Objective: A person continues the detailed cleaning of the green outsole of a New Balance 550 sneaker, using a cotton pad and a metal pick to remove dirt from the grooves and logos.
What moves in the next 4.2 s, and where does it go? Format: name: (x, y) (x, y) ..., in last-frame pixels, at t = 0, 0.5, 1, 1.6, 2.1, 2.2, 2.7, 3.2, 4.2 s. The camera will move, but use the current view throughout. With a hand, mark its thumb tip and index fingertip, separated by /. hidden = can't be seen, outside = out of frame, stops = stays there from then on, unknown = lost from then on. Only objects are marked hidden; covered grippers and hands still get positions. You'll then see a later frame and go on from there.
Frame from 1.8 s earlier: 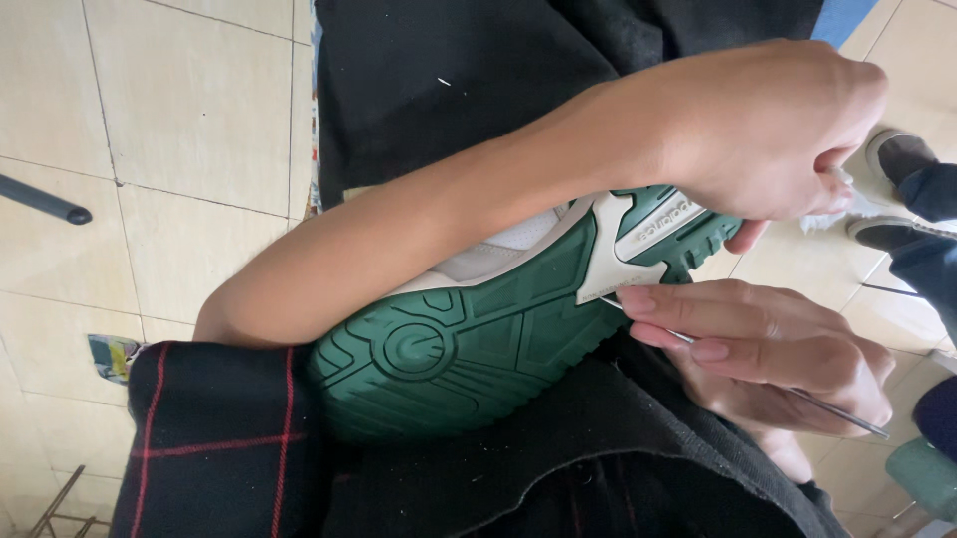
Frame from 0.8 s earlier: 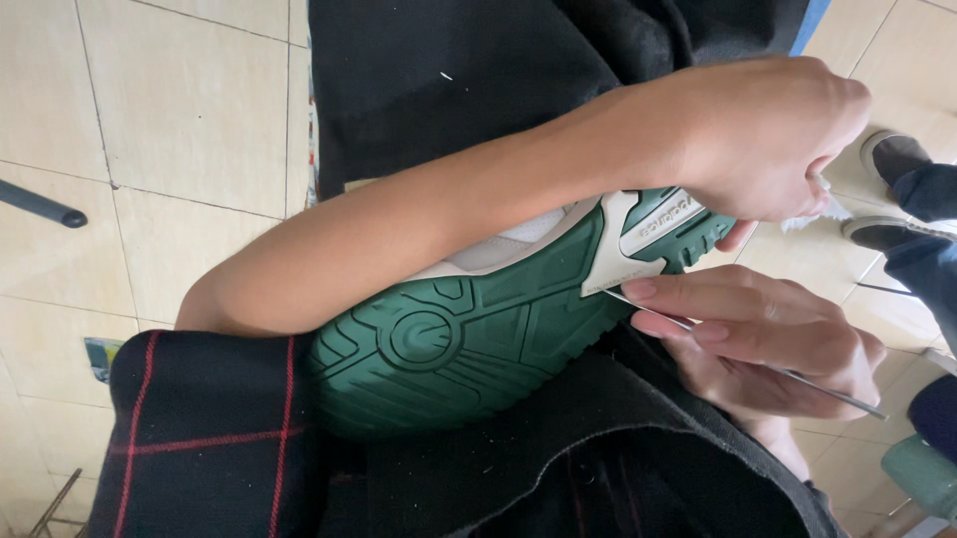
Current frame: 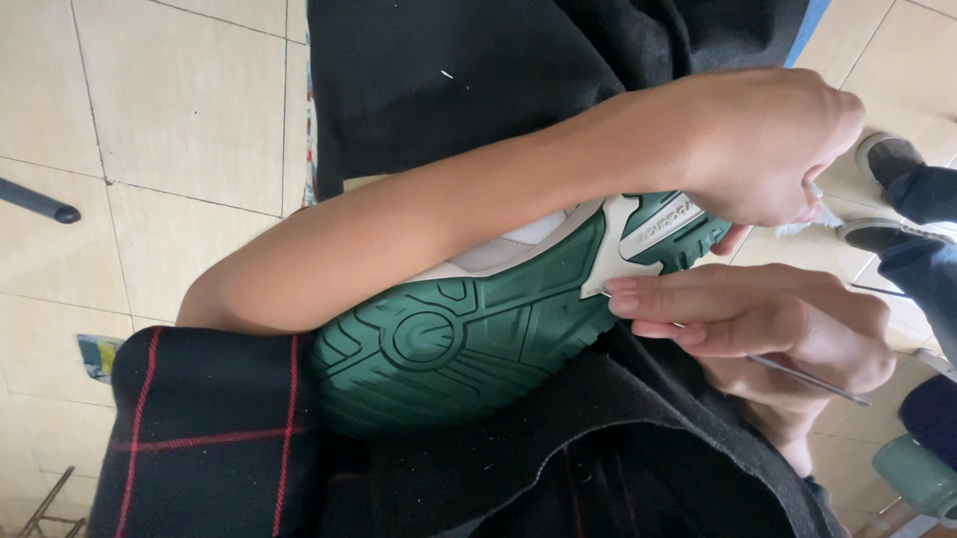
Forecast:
green and white sneaker: (501, 318) (499, 316) (500, 314) (503, 312) (500, 308) (501, 312) (498, 310) (522, 301) (522, 301)
thin metal pick: (736, 350) (756, 323) (747, 333) (745, 334) (763, 296) (762, 312) (820, 328) (902, 289) outside
white cotton pad: (809, 218) (807, 219) (810, 217) (806, 218) (809, 214) (808, 214) (854, 197) outside outside
left hand: (806, 205)/(796, 189) (800, 199)/(788, 185) (810, 202)/(794, 182) (801, 204)/(789, 179) (804, 195)/(793, 174) (804, 201)/(791, 176) (845, 190)/(784, 193) outside/(920, 202) outside
right hand: (717, 358)/(681, 336) (698, 336)/(697, 333) (663, 351)/(687, 325) (644, 314)/(666, 318) (657, 293)/(708, 284) (656, 311)/(693, 296) (741, 342)/(756, 324) outside outside

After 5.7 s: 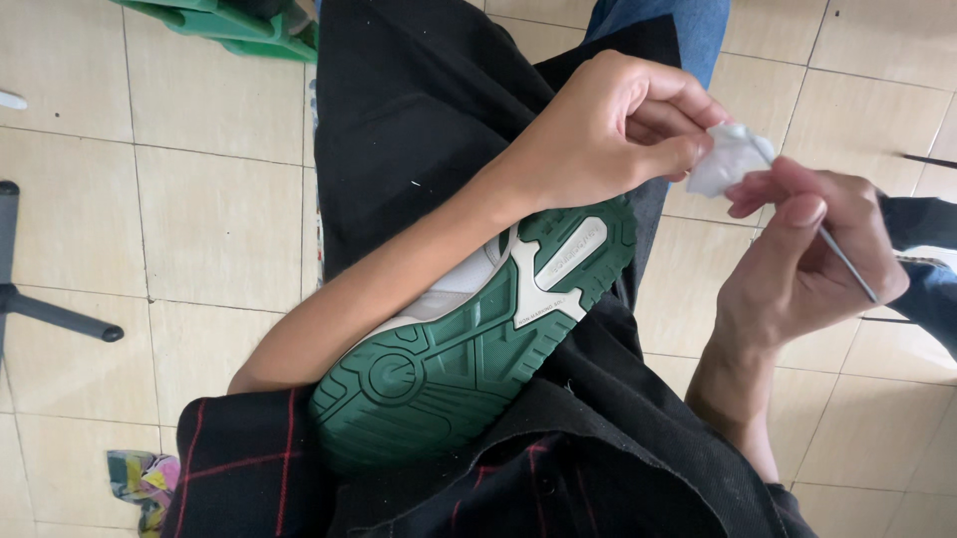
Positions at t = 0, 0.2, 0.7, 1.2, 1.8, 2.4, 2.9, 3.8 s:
green and white sneaker: (465, 338) (465, 338) (465, 338) (465, 338) (466, 350) (468, 360) stops
thin metal pick: (816, 224) (798, 226) (801, 207) (734, 215) hidden hidden hidden hidden
white cotton pad: (728, 160) (734, 162) (724, 166) (707, 171) (589, 324) (574, 305) (575, 303) (567, 301)
left hand: (716, 149)/(729, 132) (724, 155)/(736, 142) (719, 153)/(729, 145) (712, 170)/(704, 160) (676, 278)/(669, 258) (657, 296)/(649, 273) (652, 281)/(649, 270) (635, 238)/(653, 268)
right hand: (820, 198)/(781, 171) (827, 207)/(750, 188) (823, 190)/(772, 175) (686, 212)/(763, 168) (617, 296)/(588, 310) (597, 286)/(574, 298) (610, 280)/(577, 293) (604, 269)/(570, 295)

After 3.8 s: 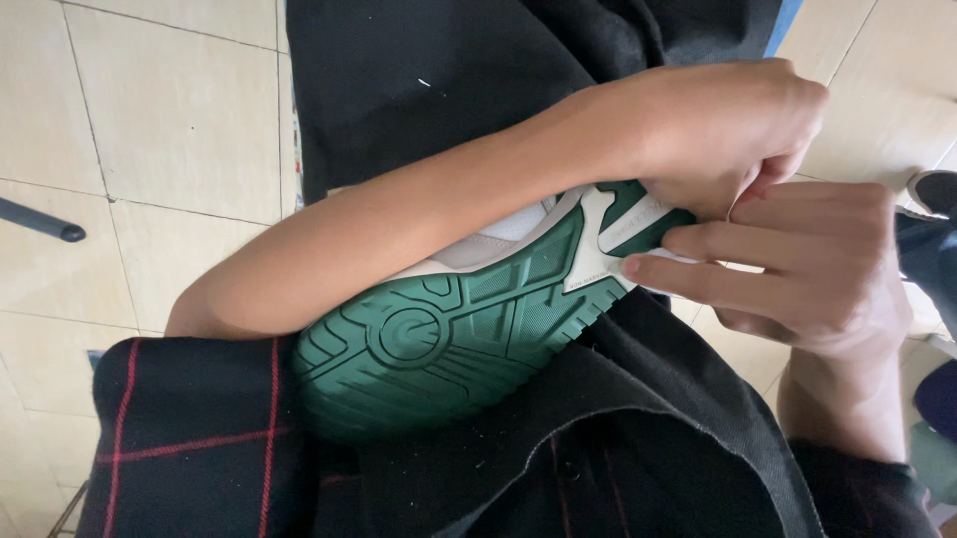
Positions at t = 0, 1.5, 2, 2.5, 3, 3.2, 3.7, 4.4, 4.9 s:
white cotton pad: (632, 265) (644, 277) (673, 246) (655, 264) (650, 263) (650, 263) (652, 260) (769, 213) (919, 126)
left hand: (706, 184)/(723, 224) (715, 254)/(721, 214) (708, 218)/(719, 220) (715, 254)/(721, 220) (703, 232)/(724, 218) (707, 238)/(725, 218) (709, 177)/(726, 210) (901, 106)/(862, 124) (937, 158)/(896, 127)
right hand: (689, 230)/(638, 258) (682, 261)/(645, 262) (754, 214)/(666, 253) (681, 255)/(635, 263) (665, 261)/(629, 267) (665, 256)/(630, 266) (676, 246)/(630, 267) (765, 179)/(779, 193) (914, 119)/(933, 126)

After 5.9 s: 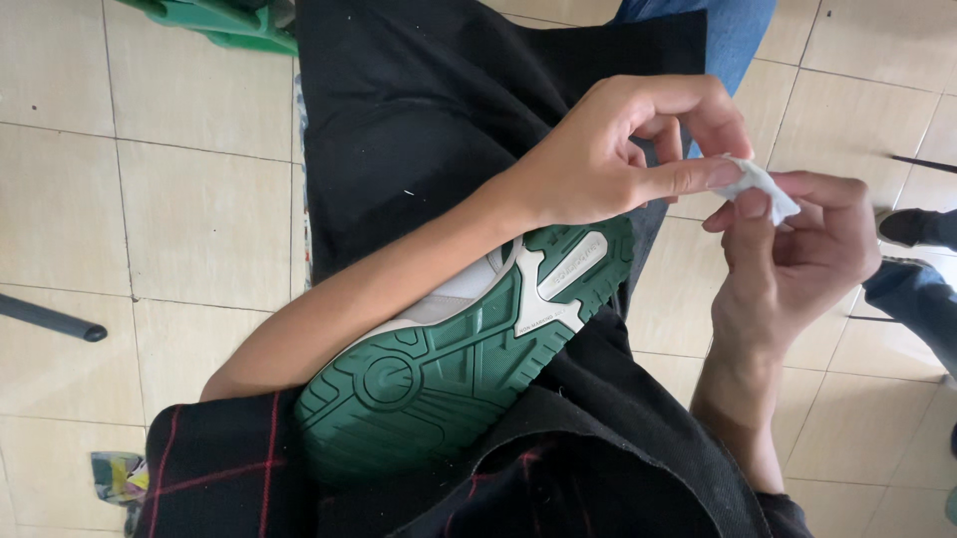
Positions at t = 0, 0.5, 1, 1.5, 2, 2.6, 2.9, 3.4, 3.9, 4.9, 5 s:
green and white sneaker: (461, 342) (461, 342) (461, 342) (461, 342) (472, 375) (474, 375) stops
white cotton pad: (755, 187) (731, 165) (728, 190) (801, 245) (549, 326) (551, 319) (551, 317) (560, 309) (551, 315) (549, 307) (556, 309)
left hand: (742, 182)/(733, 165) (720, 171)/(732, 140) (730, 192)/(730, 167) (712, 208)/(664, 227) (653, 274)/(643, 275) (646, 277)/(651, 273) (631, 257)/(648, 270) (632, 255)/(647, 263) (651, 279)/(648, 274) (637, 257)/(650, 263) (634, 250)/(651, 259)
right hand: (756, 181)/(767, 189) (720, 184)/(737, 164) (750, 189)/(743, 182) (806, 246)/(795, 260) (546, 321)/(535, 330) (548, 310)/(540, 321) (555, 308)/(531, 314) (562, 310)/(548, 317) (552, 307)/(537, 317) (550, 307)/(534, 311) (564, 315)/(541, 316)

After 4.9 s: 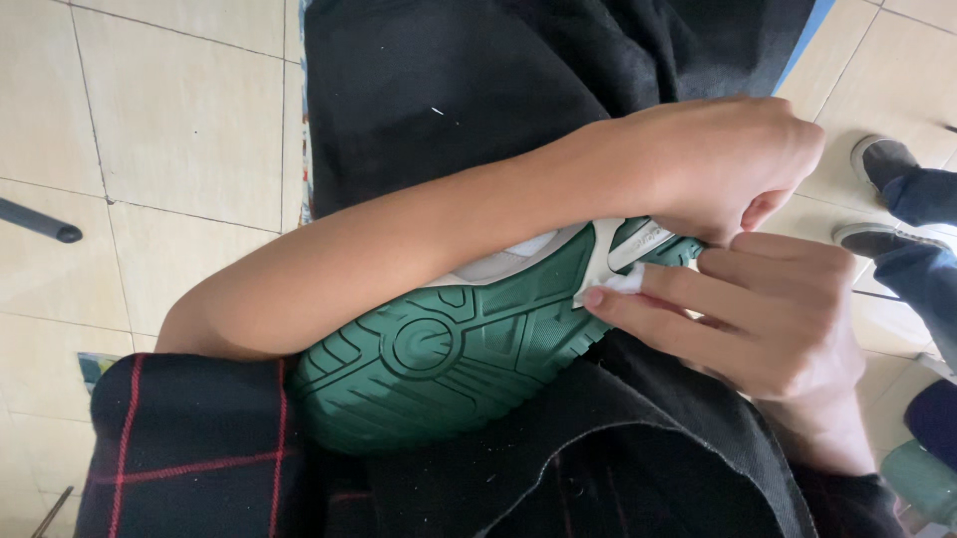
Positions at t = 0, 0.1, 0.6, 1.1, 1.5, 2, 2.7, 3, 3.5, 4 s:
green and white sneaker: (498, 329) (503, 330) (500, 333) (595, 253) (568, 287) (496, 290) (494, 306) (496, 306) (497, 302) (497, 294)
white cotton pad: (618, 281) (627, 285) (623, 291) (942, 193) (709, 252) (603, 277) (601, 304) (604, 306) (603, 307) (606, 292)
left hand: (705, 222)/(722, 231) (704, 214)/(726, 227) (713, 213)/(713, 237) (844, 50)/outside (801, 175)/(802, 93) (709, 106)/(654, 52) (696, 130)/(633, 64) (683, 126)/(620, 64) (660, 94)/(596, 47) (650, 92)/(586, 51)
right hand: (618, 282)/(599, 284) (638, 295)/(605, 291) (647, 304)/(597, 296) (928, 200)/outside (753, 280)/(753, 253) (658, 258)/(600, 302) (612, 301)/(597, 323) (616, 300)/(600, 320) (677, 318)/(588, 324) (698, 301)/(594, 309)

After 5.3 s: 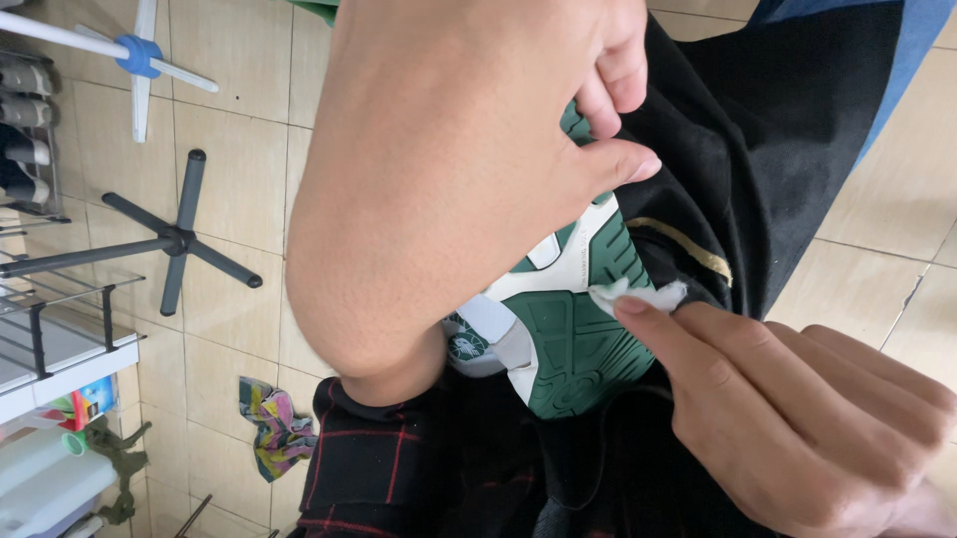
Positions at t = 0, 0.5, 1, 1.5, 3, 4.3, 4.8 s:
white cotton pad: (636, 294) (651, 289) (637, 287) (628, 293) (635, 281) (646, 281) (654, 267)
right hand: (703, 322)/(630, 308) (719, 330)/(635, 308) (684, 300)/(635, 295) (714, 320)/(620, 300) (684, 265)/(634, 292) (690, 284)/(639, 290) (690, 273)/(647, 285)

